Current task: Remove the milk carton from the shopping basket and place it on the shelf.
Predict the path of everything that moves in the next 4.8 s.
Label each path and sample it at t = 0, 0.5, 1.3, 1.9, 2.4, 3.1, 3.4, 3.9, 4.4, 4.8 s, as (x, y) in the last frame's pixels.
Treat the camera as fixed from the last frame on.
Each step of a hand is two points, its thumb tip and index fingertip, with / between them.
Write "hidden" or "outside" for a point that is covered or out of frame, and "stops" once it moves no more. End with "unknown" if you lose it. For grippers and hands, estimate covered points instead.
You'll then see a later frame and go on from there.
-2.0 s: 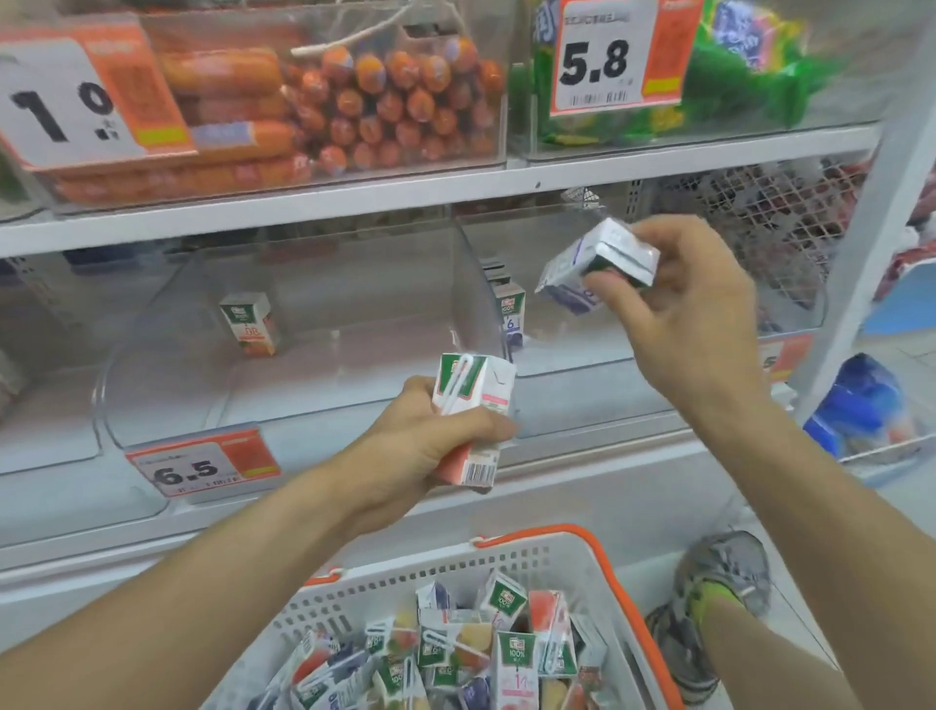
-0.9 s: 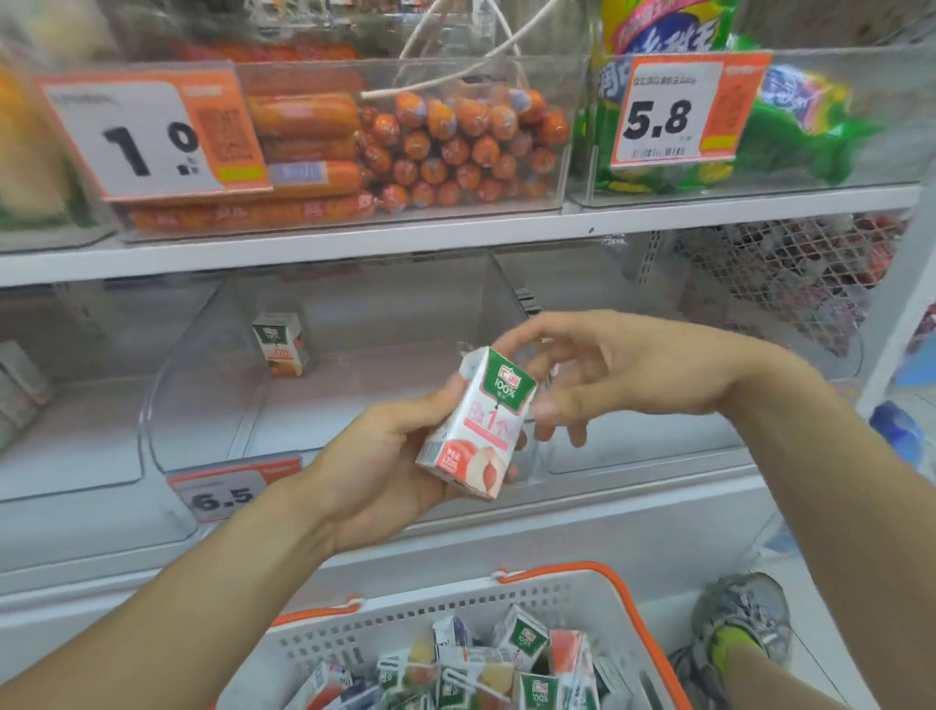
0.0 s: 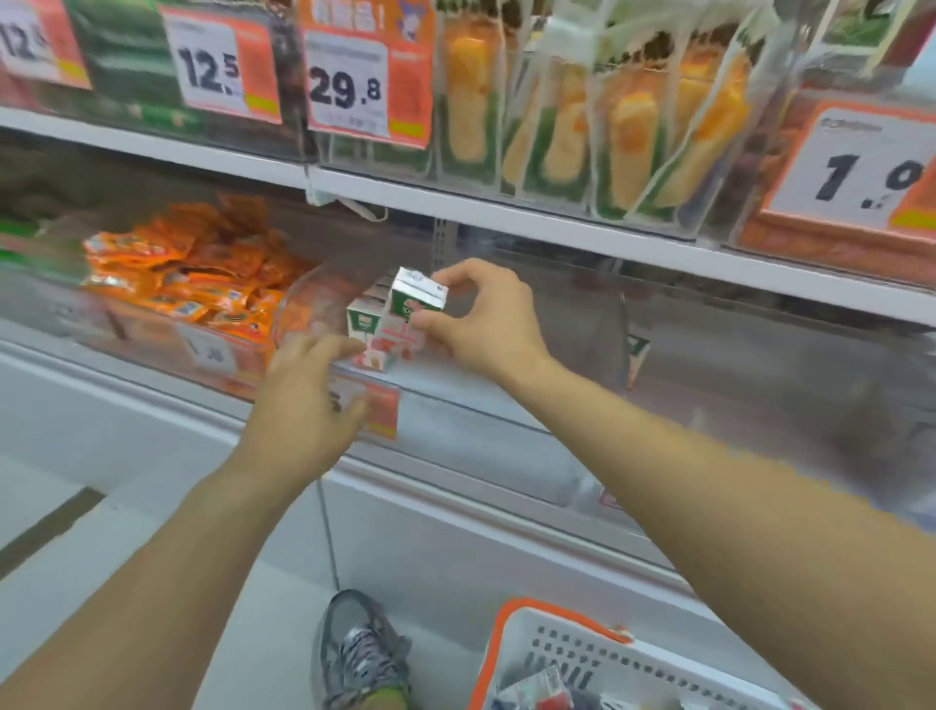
pink peach juice carton: (408, 312) (357, 334) stops
pink peach juice carton: hidden hidden hidden hidden hidden hidden outside (861, 676) (905, 605) (714, 508)
left hand: (369, 402)/(358, 362) (368, 398)/(355, 369) outside/(554, 692) outside outside outside outside (872, 664)/(826, 644) outside/(891, 623) (743, 520)/(735, 516)
right hand: (412, 318)/(433, 290) (346, 341)/(381, 318) outside outside outside outside outside outside outside outside

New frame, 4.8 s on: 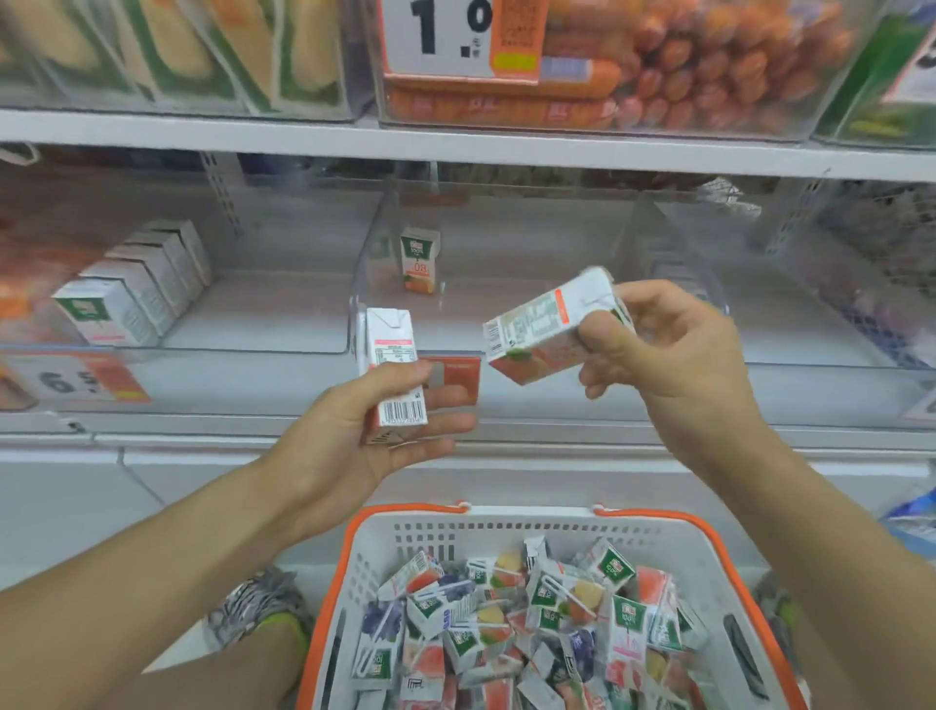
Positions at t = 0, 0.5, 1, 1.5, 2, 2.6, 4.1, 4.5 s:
pink peach juice carton: (392, 375) (288, 374) (263, 356) (133, 348) (67, 297) (72, 323) stops
orange juice carton: (556, 325) (415, 260) stops
pink peach juice carton: hidden hidden hidden hidden hidden hidden (458, 584) (425, 491)
orange juice carton: hidden hidden hidden hidden hidden hidden outside (558, 544)
left hand: (426, 378)/(452, 377) (301, 379)/(320, 374) (230, 327)/(295, 349) (51, 297)/(183, 332) (113, 376)/(14, 321) (124, 376)/(98, 365) (444, 567)/(432, 572) (473, 434)/(474, 468)
right hand: (577, 325)/(584, 308) (411, 259)/(432, 243) (406, 270)/(425, 267) (156, 328)/(172, 268) (42, 299)/(66, 261) (117, 303)/(126, 307) outside/(564, 689) (566, 529)/(547, 466)

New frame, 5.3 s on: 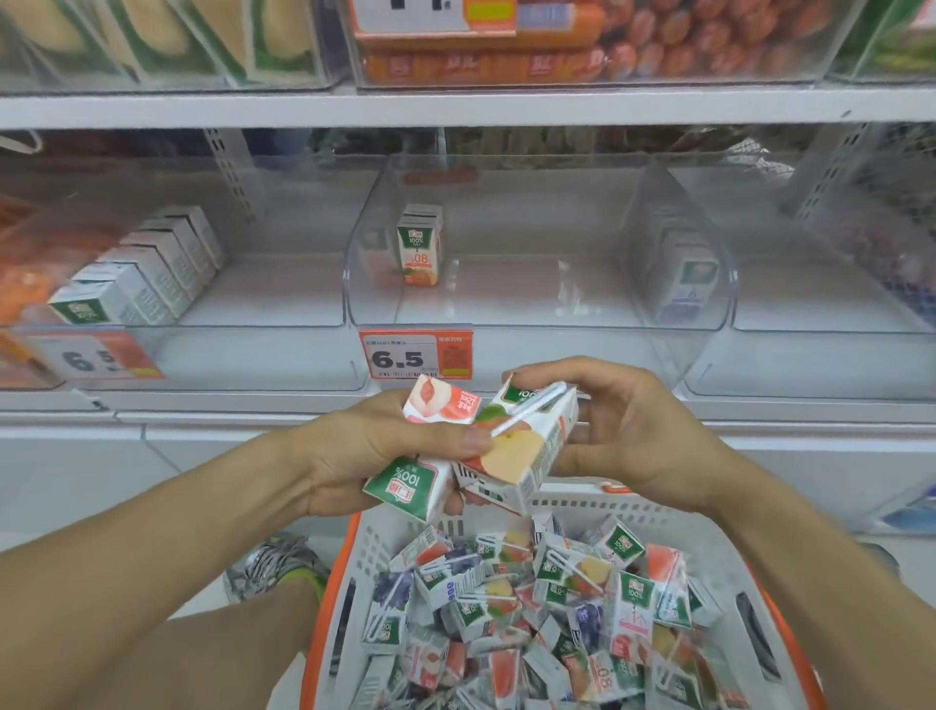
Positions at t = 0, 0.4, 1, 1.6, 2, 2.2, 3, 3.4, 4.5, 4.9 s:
pink peach juice carton: (424, 447) (359, 400) (309, 311) (284, 309) (255, 303) (183, 289) (70, 288) (74, 314) stops
orange juice carton: (519, 444) (548, 273) (422, 241) (417, 264) stops
left hand: (494, 463)/(510, 441) (384, 355)/(409, 376) (296, 275)/(283, 264) (269, 271)/(272, 253) (219, 254)/(238, 241) (130, 230)/(153, 232) (83, 348)/outside (63, 357)/outside (450, 599)/(436, 536) (450, 597)/(444, 556)
right hand: (544, 472)/(516, 385) (549, 328)/(558, 265) (422, 244)/(432, 214) (410, 258)/(416, 236) (247, 373)/(291, 302) (182, 338)/(215, 293) (33, 287)/(20, 241) (62, 288)/(72, 302) (560, 589)/(554, 533) (560, 586)/(542, 539)

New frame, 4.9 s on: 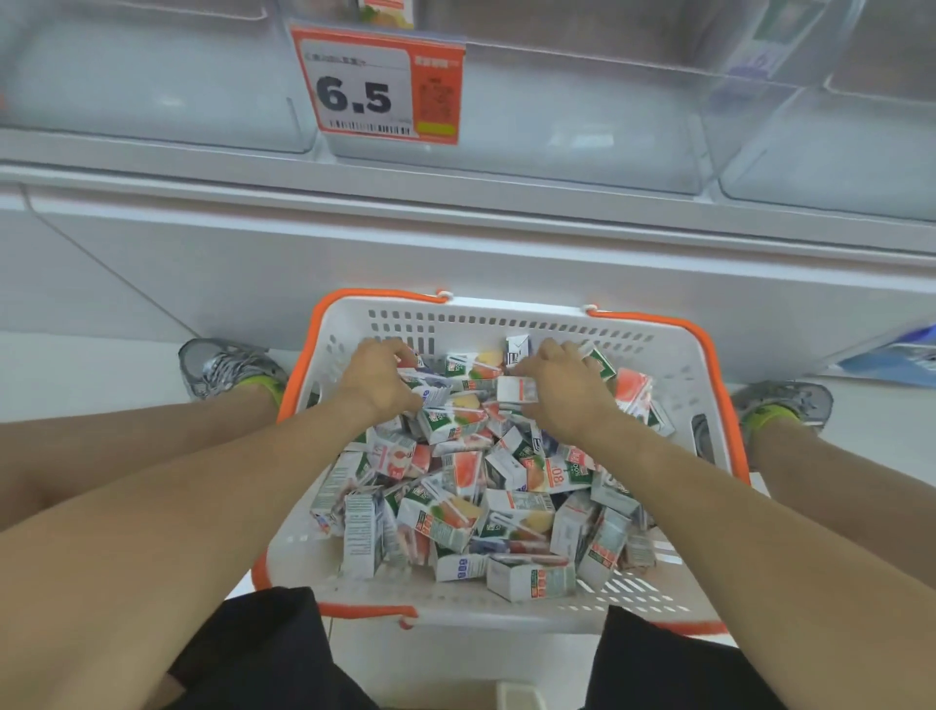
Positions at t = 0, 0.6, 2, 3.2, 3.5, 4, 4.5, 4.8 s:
purple grape juice carton: (424, 388) (452, 329) (436, 271) (518, 183) (723, 152) (835, 21) (778, 78) (793, 68)
orange juice carton: (516, 391) (570, 247) (600, 157) outside stops
left hand: (418, 407)/(414, 370) (456, 297)/(477, 258) (465, 177)/(441, 228) (543, 27)/(501, 117) outside (699, 107)/(718, 75) (706, 97)/(722, 78) (765, 94)/(784, 76)
right hand: (529, 402)/(516, 359) (566, 244)/(591, 241) (635, 141)/(631, 104) (530, 137)/outside (743, 136)/outside (849, 42)/outside (813, 61)/outside outside

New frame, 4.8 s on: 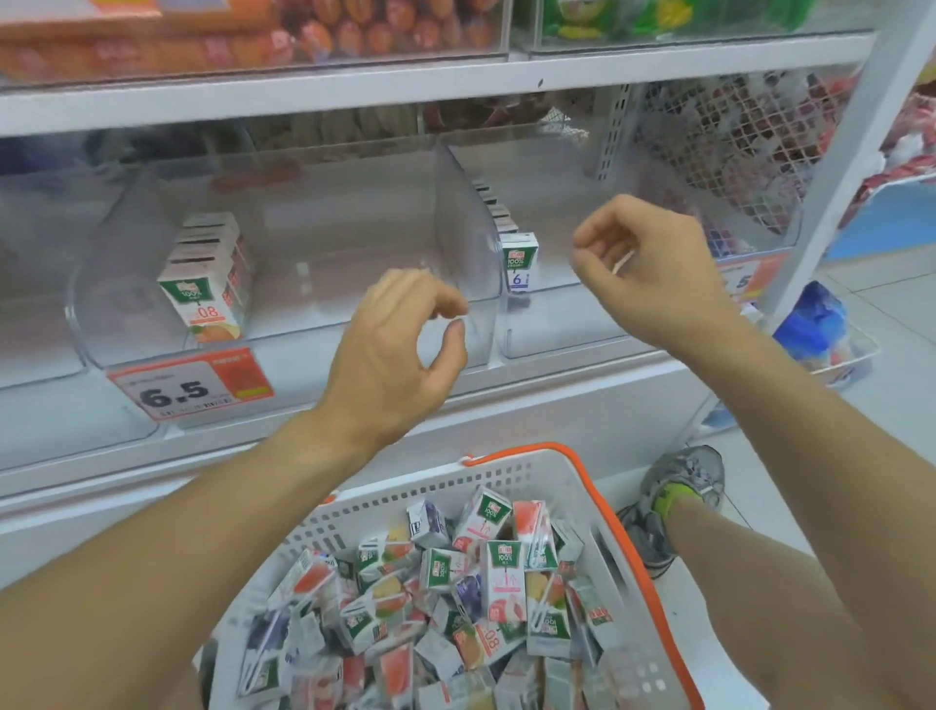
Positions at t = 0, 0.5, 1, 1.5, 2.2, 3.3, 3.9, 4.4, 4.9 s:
pink peach juice carton: (505, 581) (505, 581) (508, 578) (450, 543) (450, 563) (436, 576) (244, 526) outside outside
pink peach juice carton: (534, 533) (532, 527) (530, 525) (530, 543) (553, 563) (406, 601) (191, 575) hidden hidden
left hand: (452, 323)/(455, 312) (477, 595)/(468, 556) (505, 619)/(499, 527) (478, 594)/(435, 516) (480, 556)/(474, 562) (461, 578)/(454, 539) (186, 550)/(216, 556) outside outside
right hand: (581, 254)/(579, 249) (553, 555)/(526, 511) (551, 551)/(521, 482) (523, 561)/(525, 517) (544, 562)/(566, 561) (474, 562)/(426, 487) (232, 534)/(248, 487) outside outside

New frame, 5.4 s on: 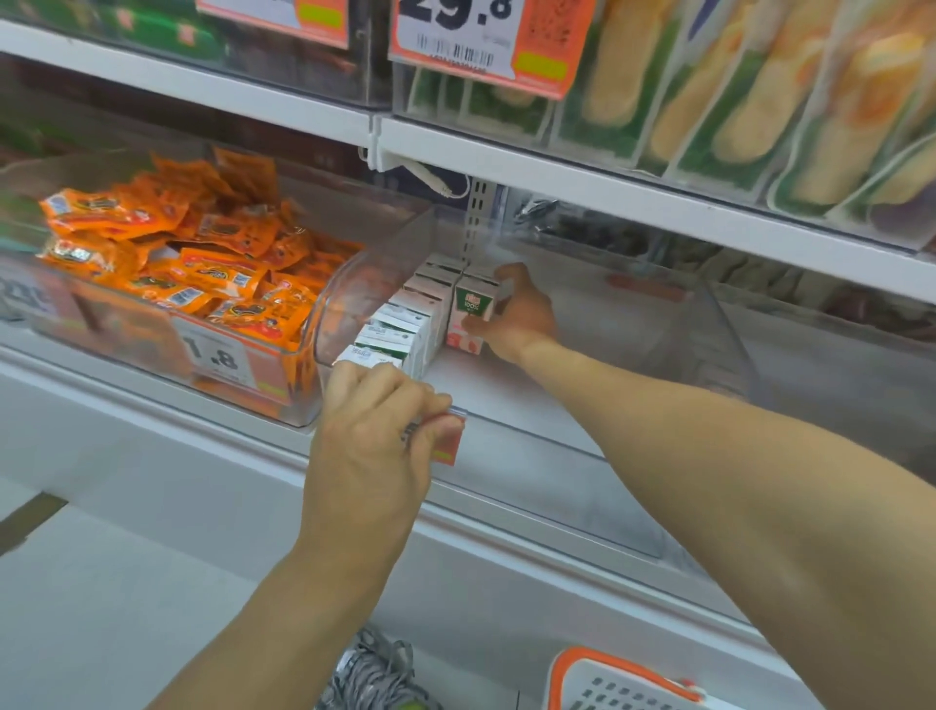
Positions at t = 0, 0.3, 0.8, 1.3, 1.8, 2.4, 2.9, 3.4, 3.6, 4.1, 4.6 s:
purple grape juice carton: hidden hidden hidden hidden outside outside outside outside (829, 657) (786, 559) outside
orange juice carton: hidden hidden hidden outside outside outside outside outside outside (737, 452) (740, 453)
left hand: (448, 416)/(438, 407) (448, 415)/(438, 406) (505, 479)/(531, 453) outside outside outside outside outside (918, 648)/(824, 612) (881, 548)/(764, 499) outside
right hand: (465, 319)/(494, 276) (462, 321)/(500, 278) (643, 527)/(652, 498) outside outside outside outside outside outside (738, 467)/(747, 416) outside

